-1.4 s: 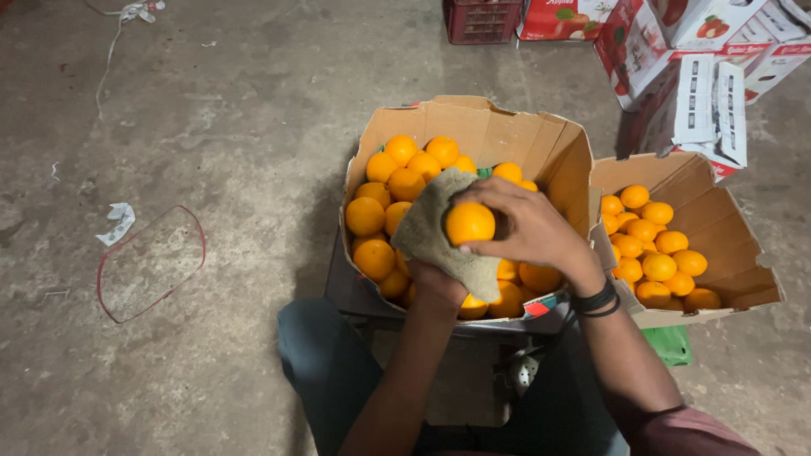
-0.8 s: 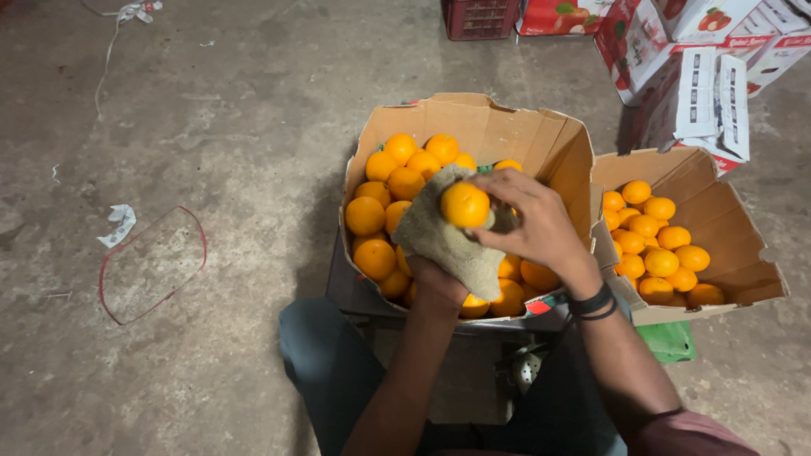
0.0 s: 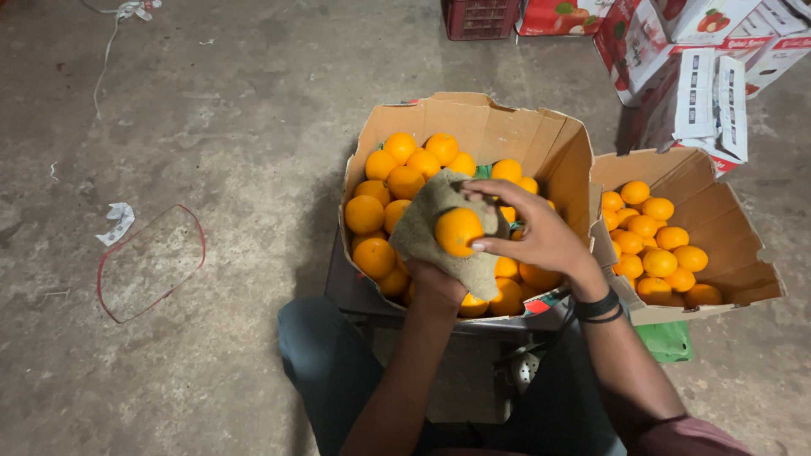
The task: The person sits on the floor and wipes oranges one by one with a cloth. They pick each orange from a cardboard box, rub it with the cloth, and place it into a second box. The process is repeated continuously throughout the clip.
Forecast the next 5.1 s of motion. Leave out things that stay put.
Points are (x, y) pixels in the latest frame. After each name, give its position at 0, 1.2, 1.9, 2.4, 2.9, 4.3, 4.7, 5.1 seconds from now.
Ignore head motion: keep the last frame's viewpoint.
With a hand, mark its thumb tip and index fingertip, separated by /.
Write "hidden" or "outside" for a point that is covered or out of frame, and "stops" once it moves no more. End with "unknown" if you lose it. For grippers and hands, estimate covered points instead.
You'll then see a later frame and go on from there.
grey-green wiping cloth: (441, 231) (439, 233) (448, 227) (437, 220) (441, 221) (438, 208) (448, 211) (447, 213)
orange: (459, 232) (469, 225) (712, 187) hidden hidden hidden hidden hidden
orange: hidden hidden hidden hidden hidden (464, 210) (474, 195) (470, 191)
left hand: (408, 221)/(449, 190) (408, 217)/(444, 190) (401, 227)/(440, 200) (400, 223)/(431, 197) (399, 230)/(432, 200) (410, 197)/(460, 180) (428, 185)/(464, 166) (424, 187)/(455, 166)
right hand: (472, 248)/(467, 193) (460, 250)/(456, 205) (751, 203)/(685, 179) (500, 268)/(493, 227) (491, 275)/(474, 251) (479, 202)/(474, 197) (475, 208)/(480, 179) (474, 219)/(474, 174)

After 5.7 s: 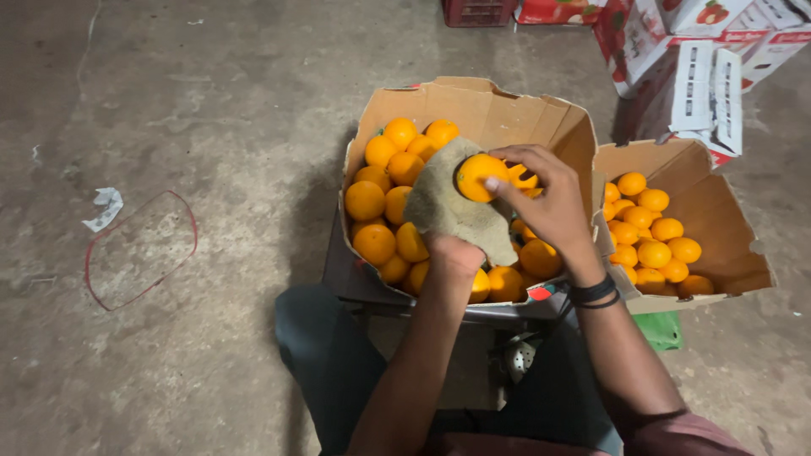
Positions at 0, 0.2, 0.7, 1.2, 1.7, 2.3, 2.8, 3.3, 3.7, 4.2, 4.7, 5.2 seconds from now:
orange: (482, 177) (477, 187) (485, 186) (469, 200) (467, 215) (477, 217) (479, 200) (487, 191) (468, 197) (478, 239) (471, 208) (486, 194)
left hand: (432, 174)/(462, 154) (433, 182)/(464, 163) (431, 184)/(463, 160) (430, 183)/(464, 161) (434, 186)/(472, 170) (435, 188)/(465, 167) (433, 186)/(466, 165) (440, 182)/(463, 163) (431, 188)/(463, 165) (439, 189)/(467, 170) (435, 187)/(468, 172) (444, 180)/(466, 161)
right hand: (488, 182)/(494, 152) (476, 212)/(481, 164) (479, 213)/(489, 163) (485, 188)/(486, 159) (476, 214)/(463, 185) (477, 223)/(462, 185) (482, 214)/(483, 181) (475, 205)/(495, 166) (476, 204)/(477, 169) (485, 233)/(474, 203) (473, 225)/(474, 184) (479, 217)/(485, 172)

